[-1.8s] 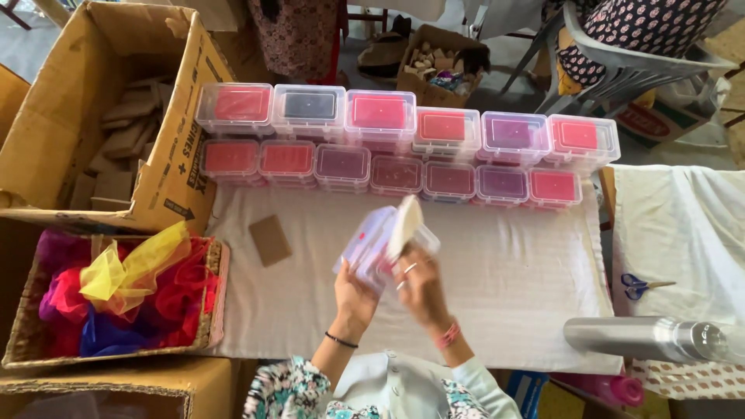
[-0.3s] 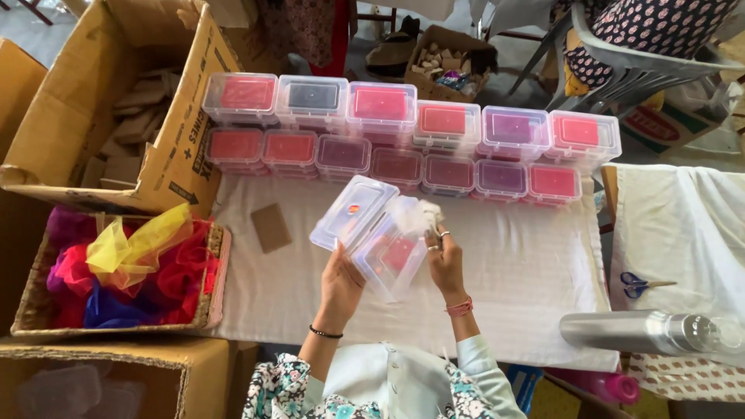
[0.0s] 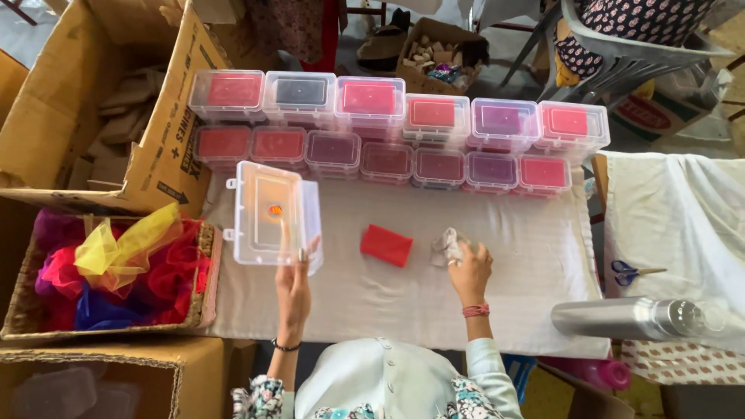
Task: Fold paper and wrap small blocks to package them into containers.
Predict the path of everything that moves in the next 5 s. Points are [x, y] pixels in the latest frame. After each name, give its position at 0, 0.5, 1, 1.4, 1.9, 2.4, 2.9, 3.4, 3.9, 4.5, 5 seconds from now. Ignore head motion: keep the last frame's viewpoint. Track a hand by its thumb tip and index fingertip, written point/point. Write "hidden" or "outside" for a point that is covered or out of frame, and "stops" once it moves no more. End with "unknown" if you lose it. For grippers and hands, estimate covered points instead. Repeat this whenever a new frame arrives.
clear plastic container with hinged lid: [275, 218] [332, 295] [338, 299] [364, 263] [365, 259] [361, 263] [359, 267] [358, 265] [354, 267] [358, 265] [391, 232]
red wrapped block: [387, 246] [383, 244] [384, 251] [414, 214] [358, 266] [341, 268] [351, 272] [354, 266] [351, 268] [351, 266] [386, 229]
left hand: [300, 256]/[286, 230] [346, 337]/[349, 303] [347, 341]/[346, 312] [375, 302]/[376, 277] [366, 321]/[364, 300] [340, 307]/[325, 289] [362, 309]/[323, 260] [326, 271]/[312, 257] [329, 273]/[320, 268] [329, 279]/[321, 271] [339, 290]/[327, 268]
right hand: [452, 255]/[459, 240] [386, 248]/[381, 217] [385, 257]/[379, 235] [414, 222]/[420, 197] [363, 271]/[369, 245] [345, 280]/[357, 255] [399, 262]/[403, 244] [351, 308]/[357, 286] [354, 307]/[357, 284] [358, 293]/[354, 271] [413, 251]/[409, 239]

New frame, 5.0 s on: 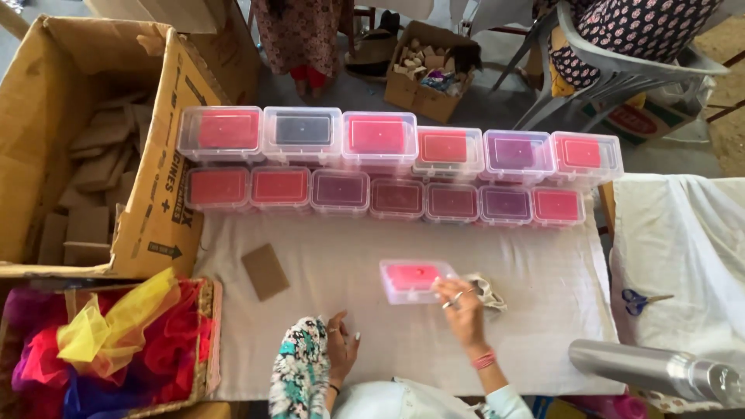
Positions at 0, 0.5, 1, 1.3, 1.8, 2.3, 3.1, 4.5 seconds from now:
clear plastic container with hinged lid: [417, 280] [463, 156] [456, 142] stops
red wrapped block: [412, 277] [464, 154] [456, 139] stops
white wiping cloth: [487, 292] [487, 292] [487, 292] [487, 292] [494, 316] [478, 337] [467, 360] [464, 351]
bunch of tan wooden blocks: hidden hidden hidden hidden hidden [51, 147] [127, 130] [267, 284]
left hand: [358, 335]/[345, 313] [364, 341]/[351, 320] [363, 344]/[346, 321] [370, 340]/[353, 319] [356, 325]/[352, 315] [76, 234]/[61, 223] [148, 175]/[141, 151] [246, 296]/[259, 272]
right hand: [440, 297]/[435, 286] [474, 184]/[473, 177] [468, 171]/[466, 160] [461, 224]/[474, 210] [454, 320]/[460, 298] [451, 339]/[455, 315] [434, 351]/[447, 329] [432, 338]/[447, 325]

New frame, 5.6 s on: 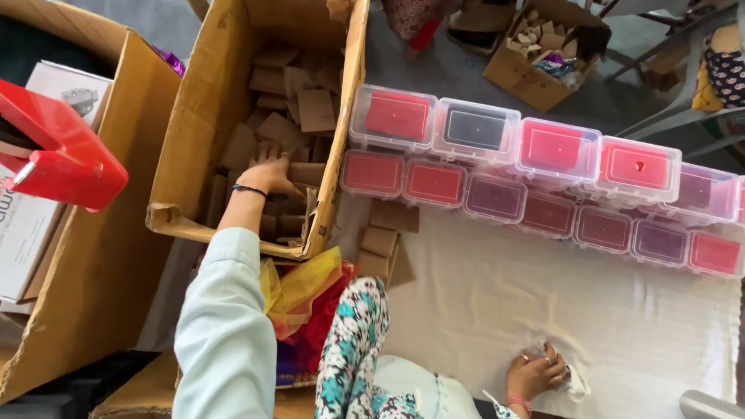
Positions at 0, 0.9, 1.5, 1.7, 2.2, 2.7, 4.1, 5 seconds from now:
white wiping cloth: [566, 375] [577, 374] [598, 370] [578, 351] [547, 349] [539, 341] [528, 329] [510, 334]
bunch of tan wooden blocks: [300, 177] [295, 186] [296, 179] [344, 231] [385, 263] [383, 255] [403, 290] [403, 290]
single tan wooden block: hidden hidden hidden hidden hidden [407, 247] [501, 330] [480, 304]
left hand: [301, 198]/[288, 144] [292, 188]/[290, 171] [275, 194]/[269, 163] [345, 249]/[311, 216] [375, 261]/[343, 241] [405, 259]/[408, 227] [495, 311]/[516, 307] [469, 309]/[490, 303]
right hand: [529, 356]/[549, 346] [537, 354]/[557, 341] [552, 347]/[571, 335] [551, 341]/[567, 332] [537, 349]/[544, 335] [559, 347]/[557, 330] [529, 352]/[523, 342] [533, 356]/[526, 341]

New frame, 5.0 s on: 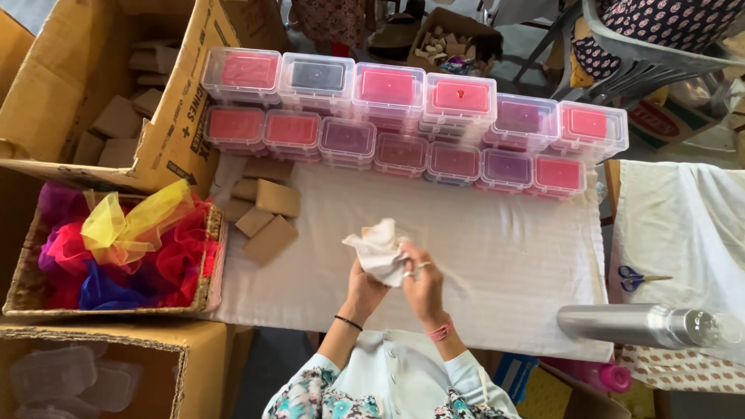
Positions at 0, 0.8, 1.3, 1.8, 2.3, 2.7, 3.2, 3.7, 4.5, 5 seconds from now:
white wiping cloth: [380, 251] [410, 249] [394, 238] [401, 233] [391, 237] [395, 236] [401, 242] [385, 237] [390, 253] [386, 262]
single tan wooden block: [372, 247] [377, 251] [383, 260] [392, 267] [383, 263] [391, 262] [388, 257] hidden hidden hidden
left hand: [362, 251]/[383, 245] [359, 248]/[380, 244] [371, 247]/[393, 243] [379, 256]/[396, 252] [369, 247]/[391, 242] [375, 248]/[394, 244] [377, 251]/[390, 247] [368, 249]/[386, 242] [372, 256]/[385, 245] [378, 257]/[391, 253]
right hand: [404, 271]/[392, 255] [433, 253]/[430, 236] [391, 282]/[381, 256] [404, 266]/[389, 242] [397, 266]/[394, 239] [406, 255]/[403, 228] [416, 257]/[413, 233] [395, 257]/[395, 227] [390, 261]/[393, 229] [395, 252]/[400, 227]

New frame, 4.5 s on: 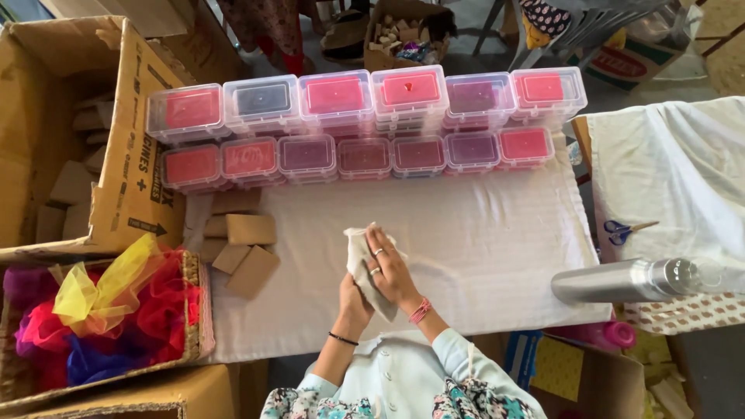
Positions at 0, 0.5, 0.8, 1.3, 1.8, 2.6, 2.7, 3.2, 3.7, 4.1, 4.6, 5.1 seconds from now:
white wiping cloth: [365, 258] [364, 268] [408, 247] [378, 226] [361, 230] [375, 238] [373, 242] [383, 240] [365, 227] [388, 248] [402, 244] [383, 236]
single tan wooden block: hidden hidden [383, 273] [371, 255] hidden hidden hidden [370, 252] [362, 256] [375, 251] [387, 244] [374, 226]
left hand: [354, 263]/[365, 250] [359, 263]/[373, 257] [372, 263]/[382, 270] [358, 251]/[374, 239] [355, 258]/[369, 246] [367, 252]/[365, 235] [362, 250]/[371, 238] [362, 249]/[379, 240] [352, 244]/[372, 234] [359, 238]/[378, 243] [371, 234]/[369, 223] [367, 229]/[386, 222]
right hand: [367, 266]/[365, 233] [371, 256]/[372, 230] [412, 235]/[410, 245] [377, 260]/[373, 236] [368, 257]/[366, 232] [378, 248]/[368, 238] [377, 255]/[368, 240] [381, 258]/[380, 229] [373, 264]/[368, 229] [386, 228]/[381, 209] [414, 227]/[406, 226] [386, 259]/[375, 237]

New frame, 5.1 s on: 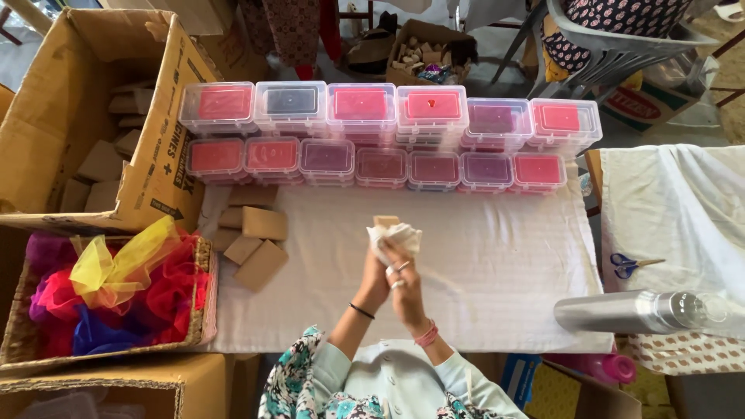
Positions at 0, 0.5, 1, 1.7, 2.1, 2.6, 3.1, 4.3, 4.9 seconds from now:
white wiping cloth: [395, 242] [381, 244] [390, 220] [433, 187] [391, 211] [395, 214] [404, 220] [388, 254] [394, 222]
single tan wooden block: [385, 233] [373, 219] [380, 204] [409, 201] [386, 236] [386, 237] [387, 220] [369, 226] [380, 221]
left hand: [378, 235]/[397, 230] [358, 219]/[386, 213] [370, 206]/[398, 196] [387, 195]/[403, 193] [367, 215]/[393, 211] [369, 228]/[389, 220] [370, 226]/[394, 213] [351, 219]/[375, 210] [367, 214]/[380, 207]
right hand: [395, 265]/[386, 243] [390, 265]/[373, 237] [413, 243]/[392, 220] [435, 217]/[426, 199] [404, 232]/[390, 205] [402, 231]/[393, 216] [409, 242]/[396, 224] [397, 263]/[388, 247] [400, 234]/[397, 216]

